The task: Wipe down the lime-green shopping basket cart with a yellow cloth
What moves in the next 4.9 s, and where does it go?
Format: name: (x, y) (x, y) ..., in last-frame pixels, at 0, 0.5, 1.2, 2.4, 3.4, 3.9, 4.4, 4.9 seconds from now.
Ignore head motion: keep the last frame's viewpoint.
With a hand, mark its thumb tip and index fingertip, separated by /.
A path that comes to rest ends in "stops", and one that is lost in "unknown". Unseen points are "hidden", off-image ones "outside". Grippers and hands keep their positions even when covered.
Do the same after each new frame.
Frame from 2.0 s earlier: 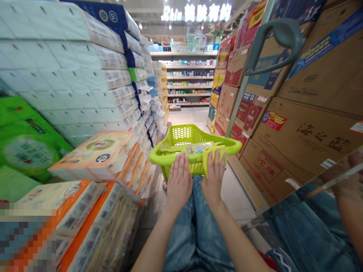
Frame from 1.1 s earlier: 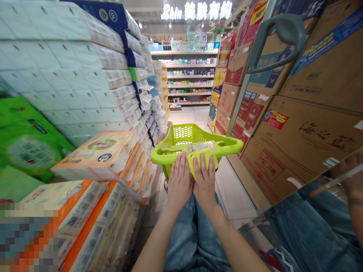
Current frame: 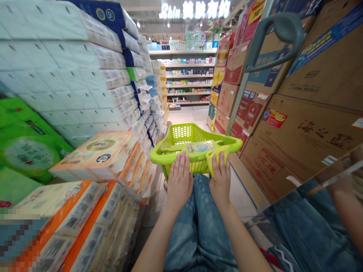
yellow cloth: (217, 156) (203, 160) (210, 157) (202, 157) (200, 157) (202, 158) (206, 159) (222, 155)
right hand: (217, 174)/(215, 156) (198, 174)/(195, 159) (202, 173)/(202, 155) (203, 173)/(199, 155) (195, 170)/(190, 157) (205, 168)/(194, 158) (202, 171)/(202, 157) (217, 169)/(221, 155)

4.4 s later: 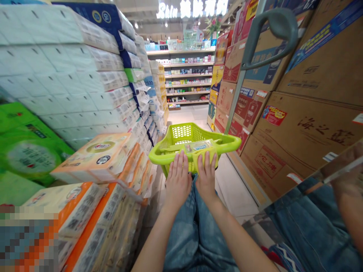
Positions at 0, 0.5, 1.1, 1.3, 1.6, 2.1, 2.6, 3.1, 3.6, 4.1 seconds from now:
yellow cloth: (205, 159) (220, 155) (223, 155) (211, 158) (211, 158) (200, 161) (209, 157) (222, 152) (219, 154) (212, 156)
right hand: (201, 171)/(200, 157) (216, 168)/(219, 154) (218, 167)/(222, 152) (207, 171)/(210, 154) (212, 169)/(206, 157) (197, 171)/(194, 159) (205, 169)/(206, 153) (218, 166)/(222, 147) (218, 167)/(217, 151) (213, 169)/(208, 154)

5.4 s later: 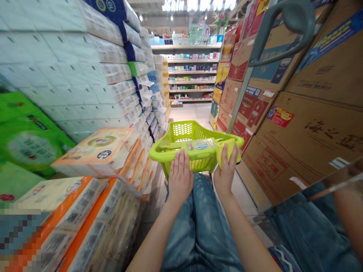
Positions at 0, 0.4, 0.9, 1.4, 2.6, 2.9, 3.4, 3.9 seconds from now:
yellow cloth: (227, 150) (215, 155) (202, 155) (235, 144) (213, 164) (203, 162) (220, 158) (202, 163)
lime-green shopping basket cart: (193, 145) (193, 145) (193, 145) (192, 146) (187, 146) stops
left hand: (189, 169)/(187, 153) (188, 170)/(186, 153) (188, 170)/(186, 154) (187, 169)/(187, 153) (183, 163)/(183, 146) (185, 165)/(187, 147) (187, 164)/(188, 146) (188, 164)/(186, 146)
right hand: (221, 165)/(224, 146) (216, 167)/(212, 151) (206, 167)/(195, 150) (242, 150)/(228, 139) (215, 172)/(210, 161) (200, 172)/(196, 155) (223, 171)/(222, 154) (199, 176)/(190, 161)

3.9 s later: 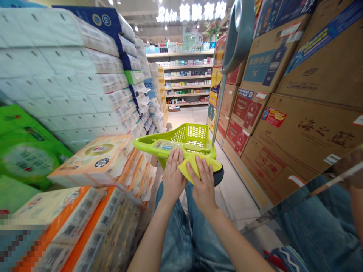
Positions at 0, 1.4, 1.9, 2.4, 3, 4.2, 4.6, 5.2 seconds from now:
yellow cloth: (200, 166) (209, 216) (206, 210) (213, 209) (195, 194) (193, 160) (216, 160) (214, 159)
left hand: (186, 168)/(182, 151) (204, 192)/(204, 189) (198, 191)/(200, 198) (211, 202)/(214, 196) (186, 181)/(197, 179) (185, 168)/(185, 151) stops
right hand: (197, 179)/(187, 165) (215, 199)/(216, 195) (215, 197)/(219, 202) (212, 193)/(216, 179) (203, 224)/(186, 211) (193, 175)/(187, 161) (216, 179)/(218, 161) (218, 176)/(211, 160)

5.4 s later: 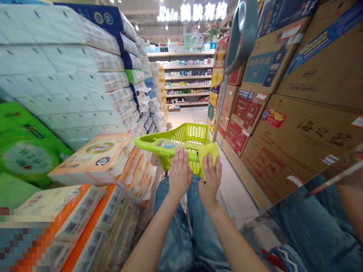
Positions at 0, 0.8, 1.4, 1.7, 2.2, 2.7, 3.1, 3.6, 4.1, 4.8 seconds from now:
yellow cloth: (208, 156) (195, 155) (195, 156) (205, 157) (196, 157) (205, 158) (207, 158) (196, 159) (210, 159) (211, 160)
right hand: (207, 174)/(203, 157) (195, 173)/(188, 158) (197, 173)/(189, 158) (212, 174)/(203, 159) (197, 174)/(188, 160) (206, 175)/(202, 159) (213, 174)/(206, 163) (195, 174)/(192, 161) (207, 177)/(207, 161) (209, 178)/(208, 162)

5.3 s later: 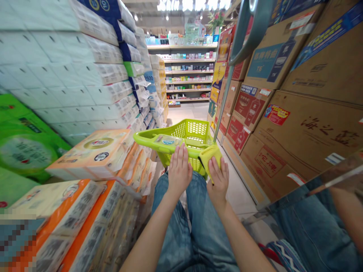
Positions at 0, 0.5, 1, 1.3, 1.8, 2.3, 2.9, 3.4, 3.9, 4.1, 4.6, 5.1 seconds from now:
yellow cloth: (210, 157) (196, 155) (212, 157) (196, 157) (216, 155) (207, 158) (195, 158) (225, 155) (192, 154) (203, 156) (194, 153) (213, 147)
right hand: (215, 175)/(210, 160) (196, 171)/(189, 158) (209, 174)/(210, 159) (198, 173)/(191, 159) (213, 173)/(217, 156) (212, 175)/(206, 160) (197, 177)/(190, 159) (223, 173)/(226, 154) (191, 172)/(184, 158) (206, 173)/(198, 159) (196, 173)/(191, 156) (222, 158)/(212, 141)

